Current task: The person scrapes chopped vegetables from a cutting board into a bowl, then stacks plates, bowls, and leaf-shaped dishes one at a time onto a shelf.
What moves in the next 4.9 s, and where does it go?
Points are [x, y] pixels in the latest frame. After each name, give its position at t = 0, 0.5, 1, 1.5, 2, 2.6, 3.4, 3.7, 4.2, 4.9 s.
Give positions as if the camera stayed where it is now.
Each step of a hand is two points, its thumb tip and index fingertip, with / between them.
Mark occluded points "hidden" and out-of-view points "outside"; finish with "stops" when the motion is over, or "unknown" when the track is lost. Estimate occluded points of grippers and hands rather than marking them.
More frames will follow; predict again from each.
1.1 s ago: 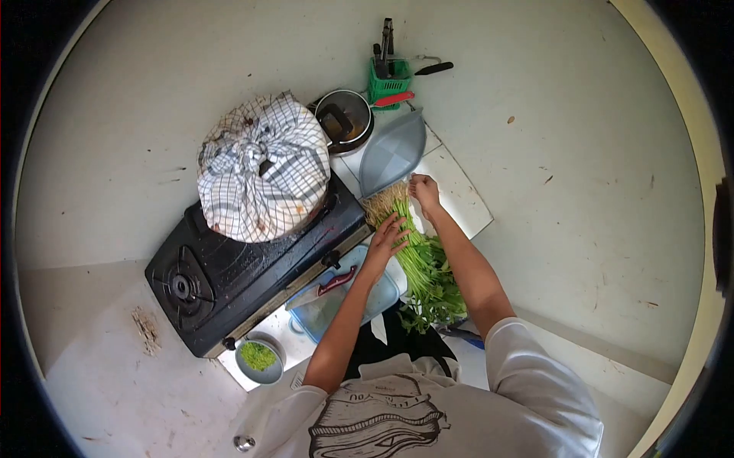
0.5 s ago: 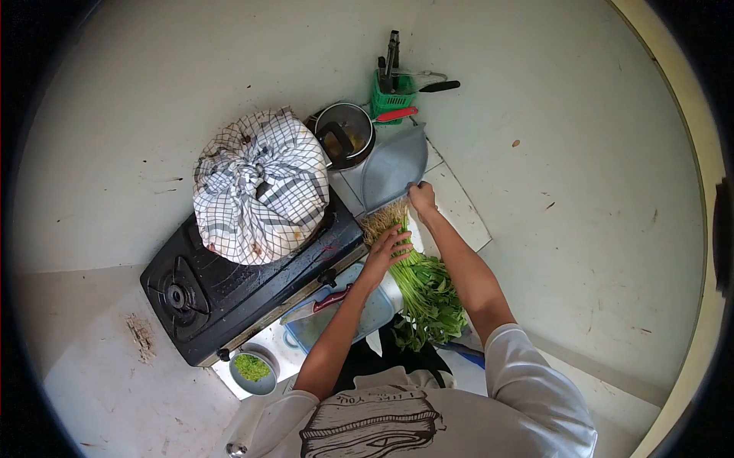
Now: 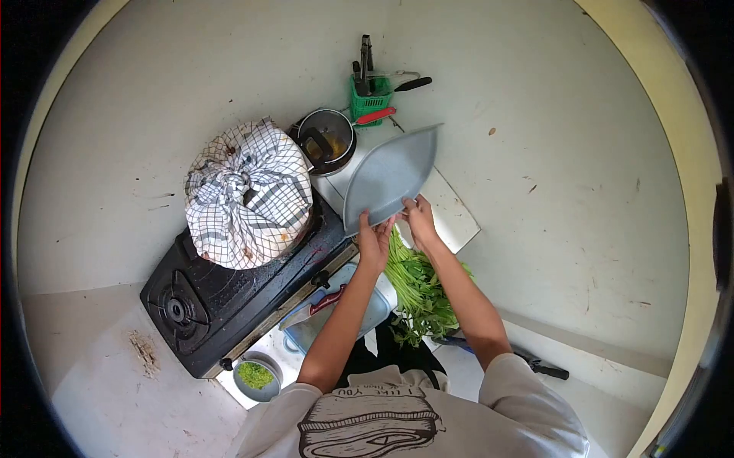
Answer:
gray leaf-shaped dish: [390, 177] [421, 244] [464, 328] [544, 432] outside hidden hidden hidden hidden hidden
left hand: [364, 210]/[372, 206] [355, 255]/[361, 243] [376, 300]/[394, 282] [501, 433]/[529, 404] outside unknown
right hand: [404, 198]/[400, 193] [478, 253]/[482, 238] [514, 356]/[522, 335] [560, 446]/[565, 432] outside unknown

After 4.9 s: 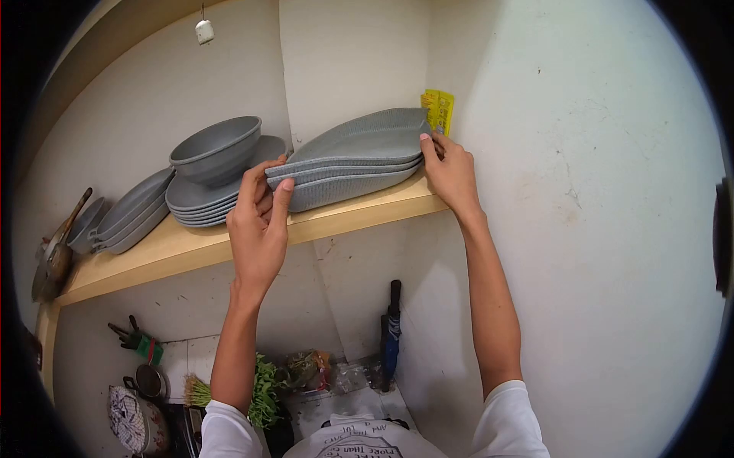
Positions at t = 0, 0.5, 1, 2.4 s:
left hand: [285, 182]/[282, 167] [276, 280]/[260, 254] [274, 441]/[261, 436] [222, 439]/[224, 437]
right hand: [426, 137]/[431, 142] [413, 247]/[409, 231] [333, 401]/[324, 397] [230, 418]/[227, 419]

